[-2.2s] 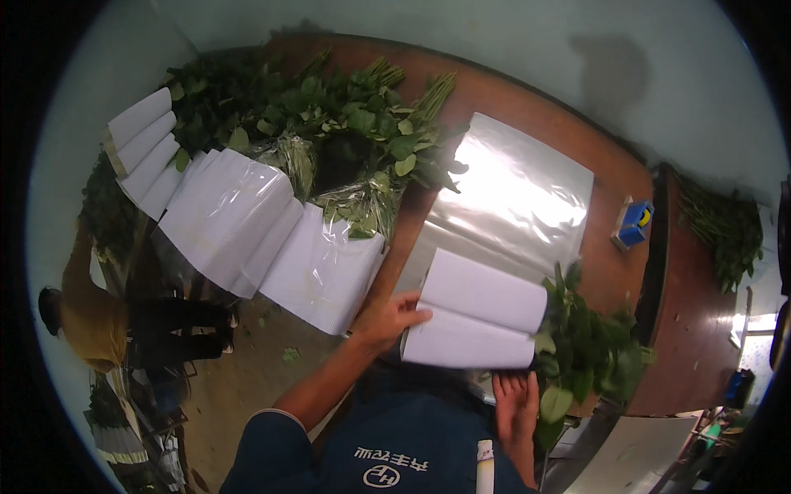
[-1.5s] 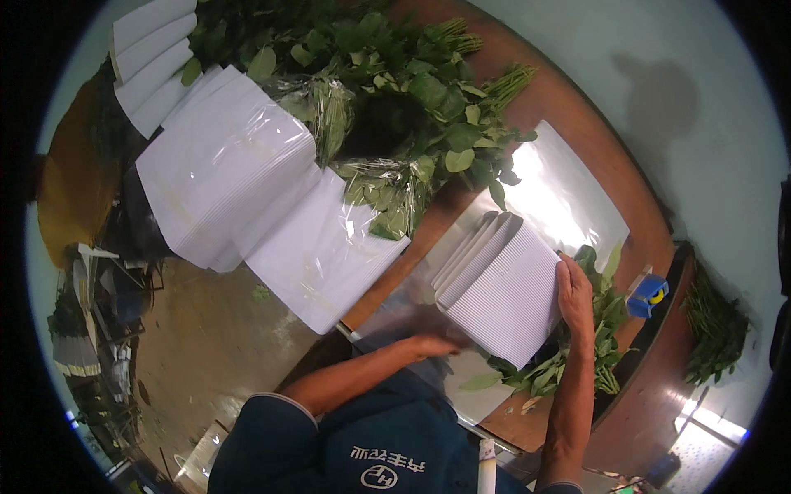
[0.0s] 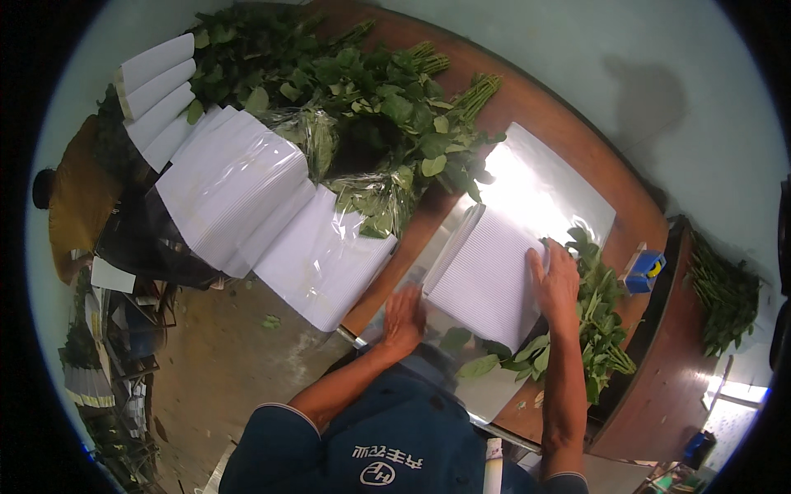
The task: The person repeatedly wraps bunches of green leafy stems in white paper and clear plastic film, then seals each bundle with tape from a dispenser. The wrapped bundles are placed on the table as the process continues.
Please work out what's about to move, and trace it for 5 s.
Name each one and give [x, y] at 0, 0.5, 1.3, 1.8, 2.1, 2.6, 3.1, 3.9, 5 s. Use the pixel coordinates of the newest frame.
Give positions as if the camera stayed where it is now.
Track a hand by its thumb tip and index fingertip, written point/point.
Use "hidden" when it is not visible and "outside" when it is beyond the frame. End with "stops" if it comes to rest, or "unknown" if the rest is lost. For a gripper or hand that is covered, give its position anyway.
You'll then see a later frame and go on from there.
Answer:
rose bunch in white corrugated paper: [517, 296] [528, 291] [526, 285] [531, 300] [531, 300] [531, 300] [526, 291] [518, 287] [528, 278]
clear plastic film sheet: [476, 303] [470, 331] [459, 332] [461, 350] [493, 365] [503, 323] [522, 315] [631, 277] [522, 265]
left hand: [422, 314]/[418, 291] [415, 303]/[415, 287] [413, 291]/[405, 293] [411, 310]/[415, 323] [410, 291]/[419, 300] [431, 285]/[446, 289] [481, 330]/[491, 304] [462, 332]/[474, 305] [497, 331]/[502, 304]
right hand: [534, 254]/[552, 243] [491, 300]/[509, 277] [489, 297]/[507, 273] [476, 314]/[500, 292] [465, 378]/[479, 365] [556, 332]/[557, 330] [547, 323]/[543, 326] [641, 275]/[638, 280] [503, 291]/[509, 286]

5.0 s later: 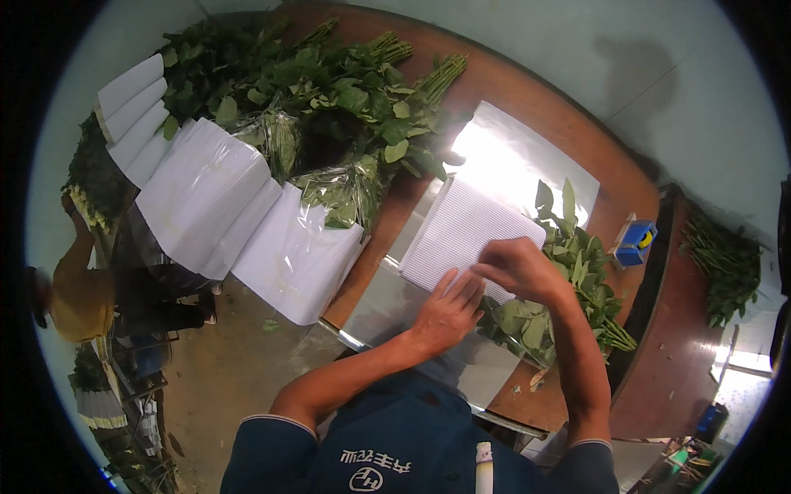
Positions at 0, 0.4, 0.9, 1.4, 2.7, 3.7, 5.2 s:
rose bunch in white corrugated paper: [507, 257] [510, 262] [502, 266] [506, 266] [521, 280] stops
clear plastic film sheet: [482, 241] [483, 241] [479, 243] [477, 248] [500, 244] [497, 246] [496, 260]
left hand: [478, 314]/[481, 286] [480, 327]/[489, 301] [391, 254]/[384, 268] [430, 202]/[430, 198] [458, 210]/[467, 203] [439, 224]/[450, 219] [464, 281]/[480, 257]
right hand: [476, 271]/[483, 266] [494, 252]/[521, 254] [511, 239]/[525, 221] [509, 244]/[525, 223] [536, 222]/[541, 175] [493, 223]/[489, 186] [531, 263]/[530, 260]

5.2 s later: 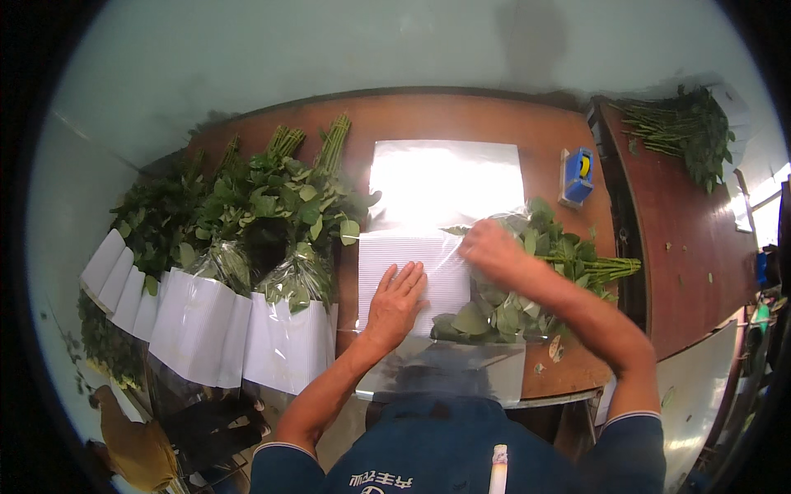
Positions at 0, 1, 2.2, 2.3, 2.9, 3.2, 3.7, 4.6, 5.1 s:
clear plastic film sheet: [439, 272] [440, 278] [438, 276] [437, 278] [446, 275] [447, 279] [447, 281] [427, 283] [428, 286]
left hand: [423, 303]/[423, 277] [412, 309]/[415, 286] [422, 300]/[423, 279] [422, 300]/[423, 279] [429, 303]/[439, 276] [430, 305]/[439, 280] [438, 316]/[437, 279] [380, 324]/[383, 293] [382, 322]/[383, 293]
right hand: [469, 257]/[468, 255] [585, 234]/[581, 240] [519, 226]/[514, 231] [486, 243]/[482, 250] [443, 292]/[446, 291] [440, 309]/[446, 311] [437, 327]/[446, 337] [577, 169]/[580, 180] [574, 217]/[572, 223]

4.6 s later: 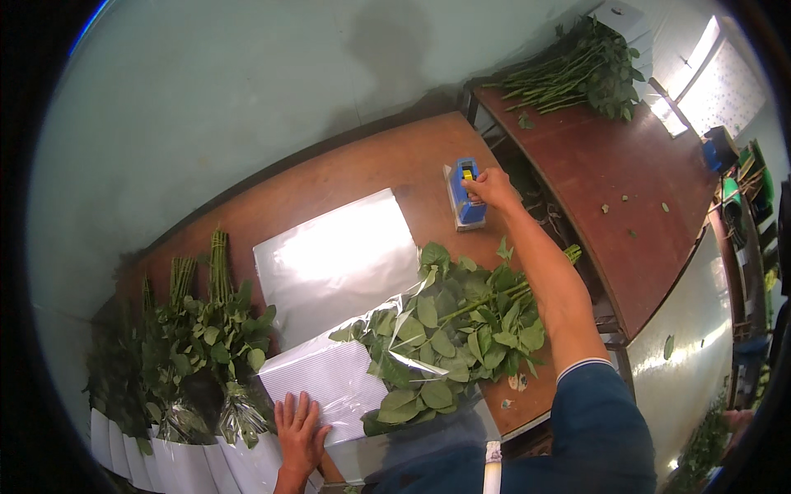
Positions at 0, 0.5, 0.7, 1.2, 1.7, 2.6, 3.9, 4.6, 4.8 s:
left hand: [327, 429]/[314, 405] [327, 428]/[314, 405] [329, 427]/[315, 404] [322, 425]/[310, 407] [321, 417]/[310, 391] [341, 432]/[306, 393] [437, 374]/[432, 362] [434, 365]/[431, 358] [430, 365]/[425, 353]
right hand: [465, 181]/[474, 190] [483, 234]/[483, 240] [486, 230]/[488, 237] [310, 396]/[315, 398] [321, 407]/[327, 402] [436, 395]/[443, 385] [439, 356]/[442, 351] [440, 333]/[438, 333] [437, 348]/[435, 345]

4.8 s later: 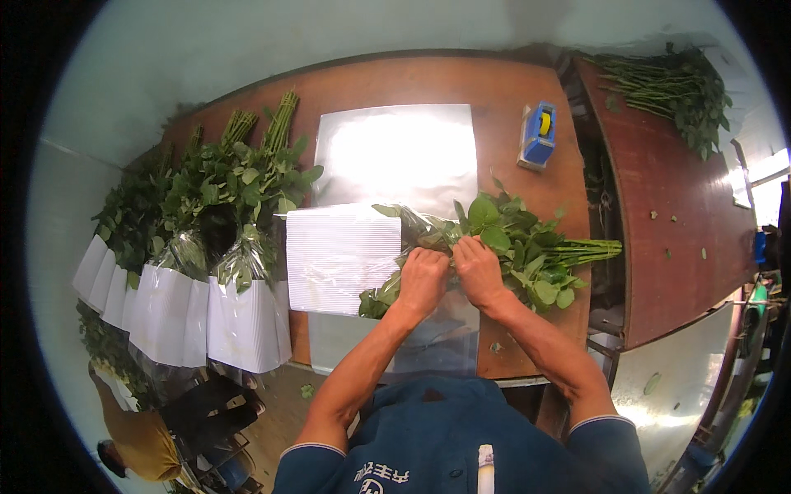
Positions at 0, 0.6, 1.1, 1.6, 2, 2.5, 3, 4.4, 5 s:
clear plastic film sheet: [376, 259] [373, 257] [371, 256] [373, 255] [374, 256] [374, 260] [366, 262] [356, 250] [356, 250]
left hand: [445, 276]/[446, 262] [446, 271]/[449, 246] [447, 273]/[450, 251] [450, 271]/[453, 248] [451, 270]/[455, 245] [448, 265]/[454, 242] [450, 275]/[451, 238] [539, 165]/[534, 167] [437, 224]/[431, 222]
right hand: [460, 260]/[459, 256] [531, 164]/[531, 160] [544, 134]/[548, 140] [551, 175]/[549, 180] [458, 240]/[460, 248] [454, 267]/[453, 273] [450, 283]/[450, 304] [545, 254]/[548, 254] [478, 180]/[479, 175]

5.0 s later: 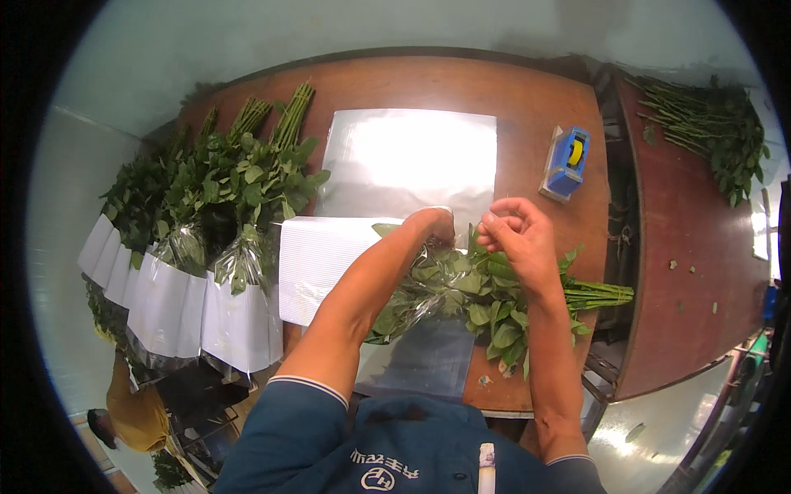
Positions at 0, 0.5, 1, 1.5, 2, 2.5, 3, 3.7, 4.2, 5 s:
rose bunch in white corrugated paper: [395, 278] [395, 278] [406, 259] [377, 273] [385, 316] [277, 272] [279, 250] [179, 314] stops
clear plastic film sheet: [352, 266] [352, 266] [384, 258] [354, 274] [364, 342] [276, 297] [278, 273] [182, 330] stops
yellow rose bunch in white paper: hidden hidden hidden hidden hidden [141, 281] [141, 281] [141, 281] [141, 281] [100, 251]
left hand: [445, 241]/[440, 238] [436, 272]/[451, 253] [476, 289]/[484, 256] [469, 325]/[482, 289] [454, 344]/[431, 250] [126, 296]/[124, 282] [139, 291]/[148, 286] [204, 295]/[206, 289] [203, 304]/[197, 296] [106, 247]/[106, 238]
right hand: [488, 217]/[491, 210] [468, 315]/[477, 302] [456, 303]/[455, 313] [447, 313]/[441, 320] [456, 284]/[444, 282] [255, 244]/[257, 251] [269, 222]/[272, 228] [151, 322]/[137, 307] [161, 329]/[146, 316] [142, 201]/[157, 214]

